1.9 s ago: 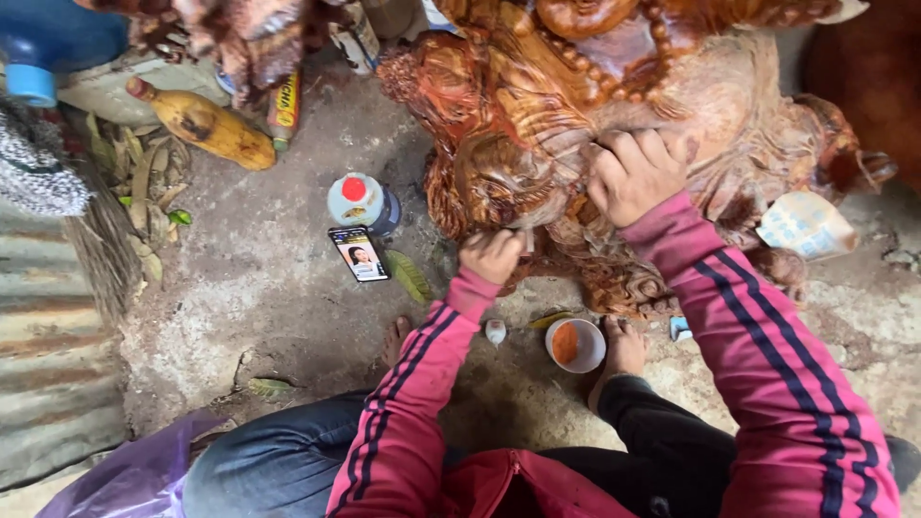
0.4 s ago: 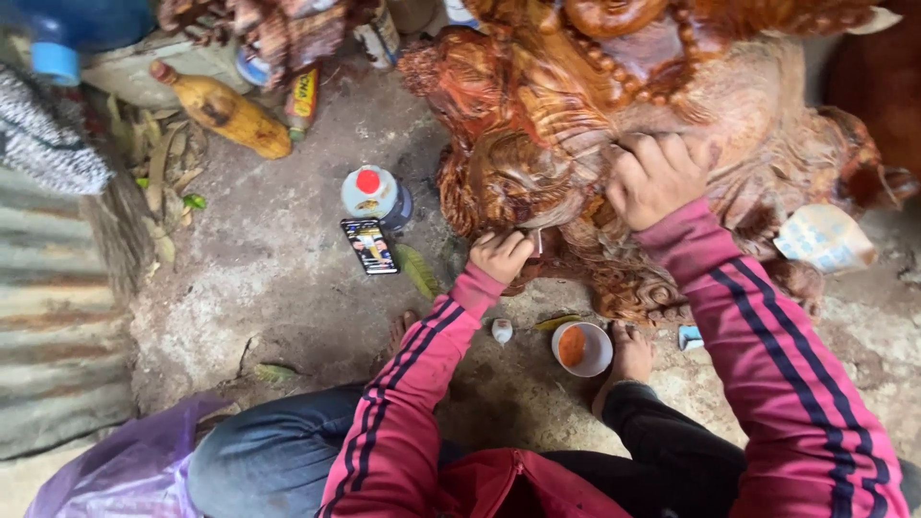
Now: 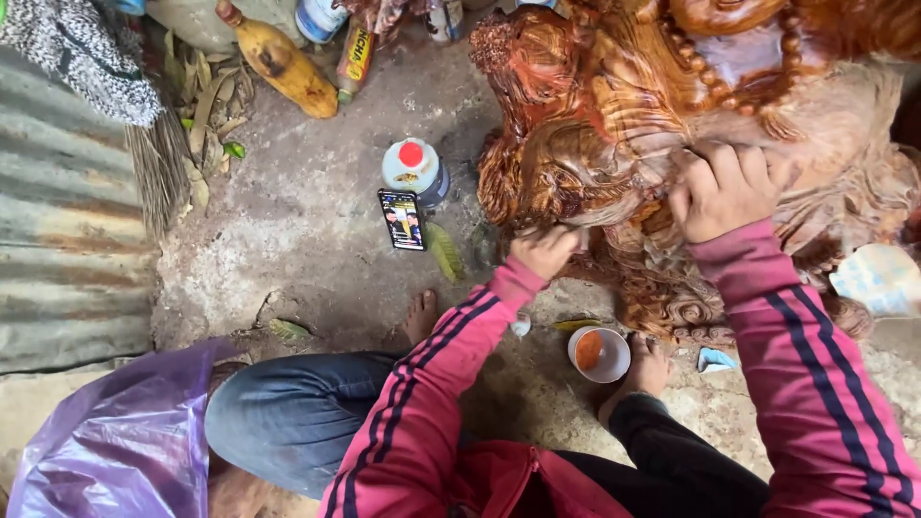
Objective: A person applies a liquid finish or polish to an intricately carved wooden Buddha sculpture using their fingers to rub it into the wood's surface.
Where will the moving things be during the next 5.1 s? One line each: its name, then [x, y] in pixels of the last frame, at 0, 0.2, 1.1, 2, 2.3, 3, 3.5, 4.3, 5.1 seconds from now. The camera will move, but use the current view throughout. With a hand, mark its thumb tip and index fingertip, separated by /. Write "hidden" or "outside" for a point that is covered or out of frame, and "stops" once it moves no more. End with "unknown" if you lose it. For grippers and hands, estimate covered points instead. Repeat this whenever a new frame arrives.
small folded brown sandpaper: [580, 239] [587, 238] [582, 239] [587, 250] [596, 245] [604, 230] [619, 229] [595, 234] [615, 234]
left hand: [573, 230]/[573, 234] [582, 229]/[580, 233] [579, 237]/[576, 239] [581, 255]/[578, 242] [559, 301]/[578, 260] [404, 328]/[421, 283] [397, 320]/[410, 279] [396, 321]/[406, 281] [388, 326]/[398, 287]
right hand: [682, 169]/[678, 148] [684, 170]/[679, 147] [682, 171]/[681, 154] [577, 267]/[593, 242] [594, 242]/[589, 240] [593, 209]/[594, 216] [600, 204]/[601, 212] [582, 211]/[581, 218] [598, 209]/[600, 215]

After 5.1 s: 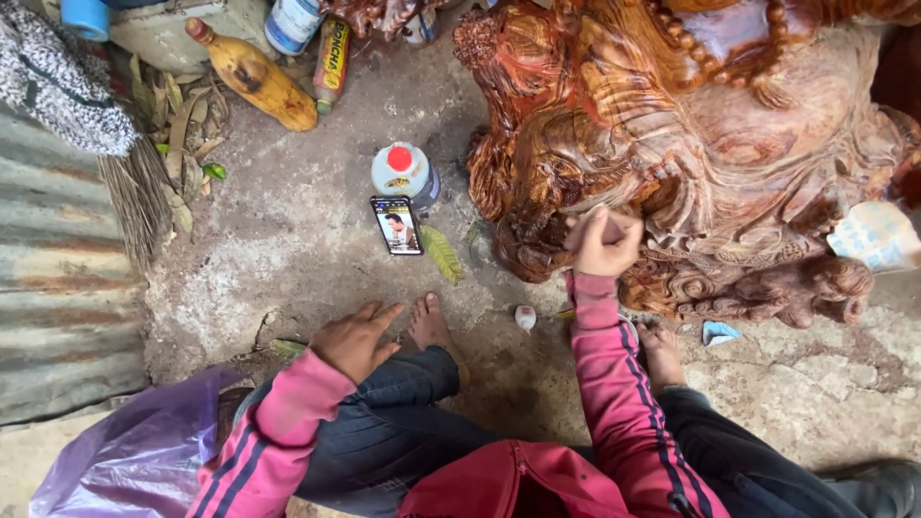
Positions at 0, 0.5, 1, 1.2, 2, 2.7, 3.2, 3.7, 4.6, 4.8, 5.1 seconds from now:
small folded brown sandpaper: [612, 230] [625, 217] [598, 219] [632, 209] [625, 210] [624, 215] [619, 216] [611, 222] [608, 220] [620, 220] [611, 219]
right hand: [592, 208]/[595, 213] [599, 194]/[605, 202] [587, 201]/[593, 207] [602, 186]/[608, 196] [602, 189]/[609, 199] [603, 193]/[611, 204] [595, 196]/[600, 204] [595, 203]/[599, 209] [592, 208]/[598, 213] [600, 206]/[606, 211] [604, 196]/[609, 204]

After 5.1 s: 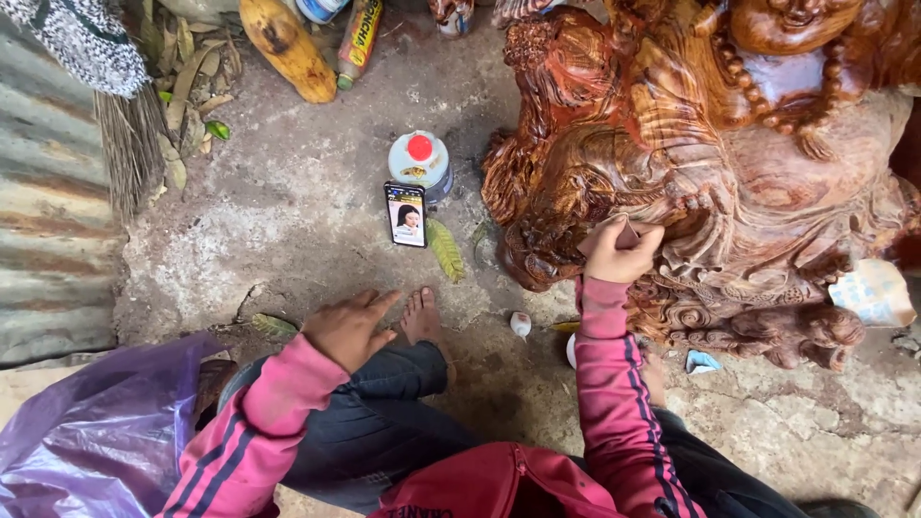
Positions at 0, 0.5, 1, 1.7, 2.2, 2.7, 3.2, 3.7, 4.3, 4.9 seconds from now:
small folded brown sandpaper: [626, 236] [631, 230] [640, 229] [639, 225] [663, 227] [627, 236] [639, 231] [609, 236] [640, 243] [625, 250]
right hand: [623, 213]/[627, 221] [616, 217]/[620, 221] [619, 212]/[623, 217] [620, 214]/[627, 216] [645, 213]/[651, 218] [620, 219]/[623, 222] [633, 212]/[638, 216] [603, 220]/[605, 225] [639, 221]/[639, 225] [615, 229]/[618, 231]

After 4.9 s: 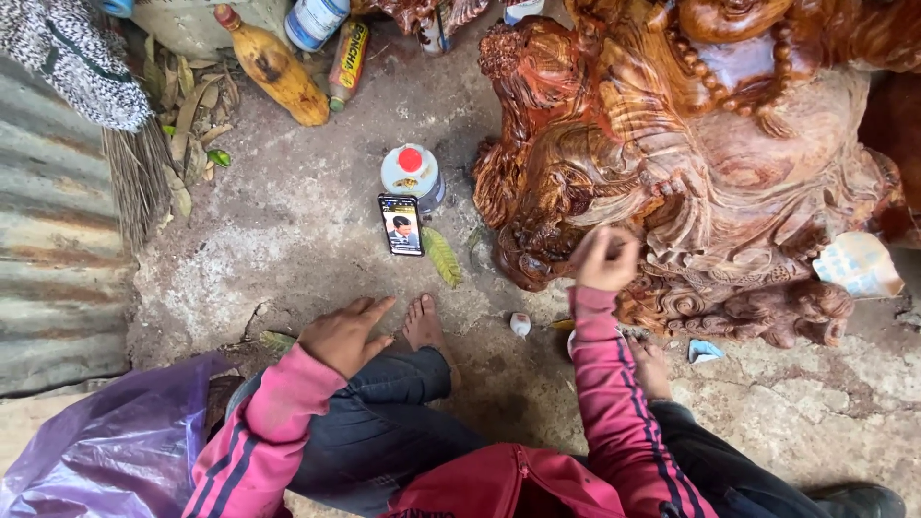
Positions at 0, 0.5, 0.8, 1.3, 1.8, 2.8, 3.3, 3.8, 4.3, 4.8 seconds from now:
small folded brown sandpaper: [613, 248] [617, 247] [596, 245] [621, 240] [639, 232] [610, 244] [620, 250] [636, 235] [643, 228] [617, 242]
right hand: [602, 228]/[605, 229] [605, 225]/[609, 226] [589, 227]/[593, 229] [608, 223]/[611, 227] [630, 217]/[640, 219] [606, 227]/[607, 230] [609, 233]/[613, 232] [633, 215]/[633, 214] [633, 216]/[630, 215] [609, 227]/[612, 227]

